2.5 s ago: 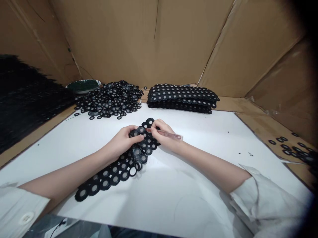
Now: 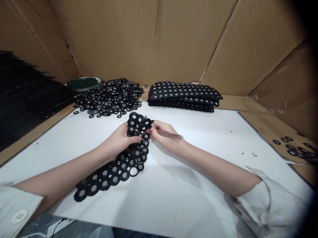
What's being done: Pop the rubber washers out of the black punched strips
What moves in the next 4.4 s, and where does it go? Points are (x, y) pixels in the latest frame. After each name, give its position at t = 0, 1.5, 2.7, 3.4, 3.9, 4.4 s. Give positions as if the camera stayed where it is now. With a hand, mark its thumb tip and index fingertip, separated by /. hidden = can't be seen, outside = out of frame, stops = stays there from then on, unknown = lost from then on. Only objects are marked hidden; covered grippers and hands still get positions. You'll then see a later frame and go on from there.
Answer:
pink craft knife: (164, 134) (163, 134) (170, 125) (167, 133) (162, 133) (170, 128)
left hand: (146, 138)/(145, 128) (142, 142)/(147, 130) (140, 125)/(140, 130) (141, 125)/(140, 129) (149, 124)/(145, 132) (144, 127)/(141, 124)
right hand: (151, 130)/(155, 134) (152, 131)/(156, 136) (156, 119)/(159, 128) (152, 124)/(154, 131) (153, 126)/(155, 130) (155, 121)/(159, 129)

